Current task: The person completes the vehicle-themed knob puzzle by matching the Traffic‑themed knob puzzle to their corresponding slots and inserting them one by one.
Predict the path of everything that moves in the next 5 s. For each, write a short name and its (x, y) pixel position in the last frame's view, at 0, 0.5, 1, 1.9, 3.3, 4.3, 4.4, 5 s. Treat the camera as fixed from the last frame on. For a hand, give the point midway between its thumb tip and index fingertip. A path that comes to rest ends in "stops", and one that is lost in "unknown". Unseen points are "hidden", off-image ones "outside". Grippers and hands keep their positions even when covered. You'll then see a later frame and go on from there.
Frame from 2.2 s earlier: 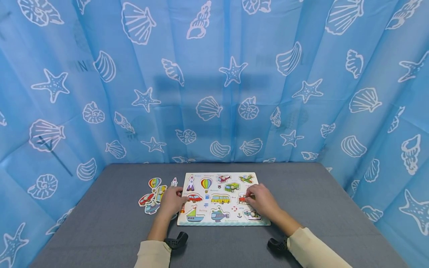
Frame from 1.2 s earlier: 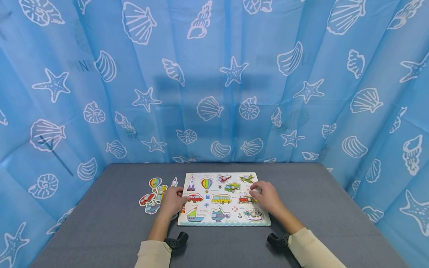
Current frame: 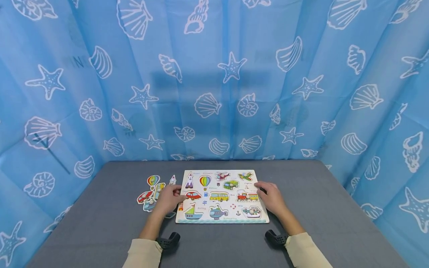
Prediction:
yellow bus puzzle piece: (159, 191) (159, 191) (160, 190) (161, 189) (178, 183) (206, 187) (210, 189) (220, 193)
left hand: (188, 192) (187, 191) (172, 186) (163, 191) (180, 185) (210, 188) (213, 189) (222, 193)

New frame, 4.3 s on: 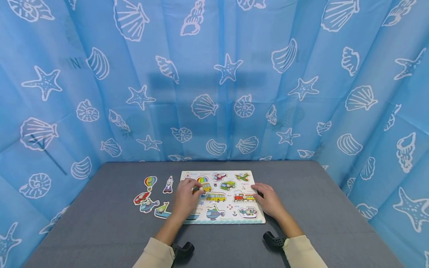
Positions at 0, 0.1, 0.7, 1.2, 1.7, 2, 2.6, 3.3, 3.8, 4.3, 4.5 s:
yellow bus puzzle piece: (203, 188) (207, 189) (216, 193) (219, 197) stops
left hand: (207, 189) (209, 190) (219, 194) (220, 196) (221, 197) (221, 196) (219, 194) (199, 183) (185, 181) (176, 182) (175, 183)

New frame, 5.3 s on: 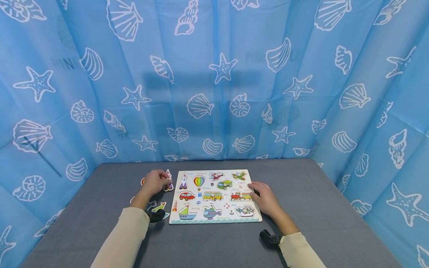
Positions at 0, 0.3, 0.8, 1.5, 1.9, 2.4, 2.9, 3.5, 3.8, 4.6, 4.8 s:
white rocket puzzle piece: (168, 180) (173, 175) (182, 177) (183, 177) stops
left hand: (174, 181) (178, 176) (187, 178) (189, 180) (190, 181) (189, 182) (180, 179) (162, 181) (153, 181) stops

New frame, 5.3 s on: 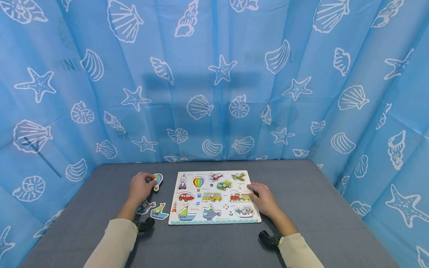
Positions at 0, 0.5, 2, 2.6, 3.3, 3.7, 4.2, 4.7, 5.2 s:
rainbow hot-air balloon puzzle piece: (157, 180) (167, 179) (209, 173) stops
left hand: (159, 180) (170, 180) (196, 183) (199, 182) (201, 178) (204, 175) (209, 173) stops

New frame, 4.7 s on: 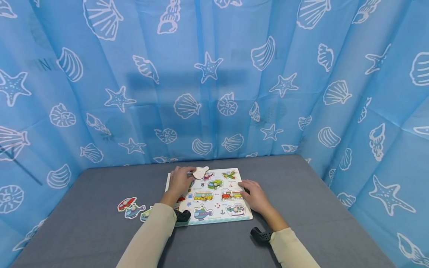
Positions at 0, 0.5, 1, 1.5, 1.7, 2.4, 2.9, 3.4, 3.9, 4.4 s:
rainbow hot-air balloon puzzle piece: (200, 173) (199, 173) (195, 172) (188, 177) (187, 178) (189, 181) stops
left hand: (200, 173) (200, 172) (197, 168) (189, 170) (187, 171) (193, 177) (196, 182) (191, 184) (178, 189) (159, 191)

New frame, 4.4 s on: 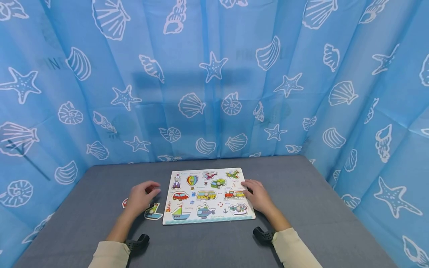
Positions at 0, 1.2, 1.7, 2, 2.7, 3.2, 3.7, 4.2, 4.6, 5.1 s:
red car puzzle piece: (125, 203) (134, 199) (135, 197) (138, 194) (155, 195) (167, 197) (177, 197) (181, 197) stops
left hand: (163, 189) (135, 200) (135, 199) (140, 195) (158, 195) (171, 197) (180, 197) (185, 195) stops

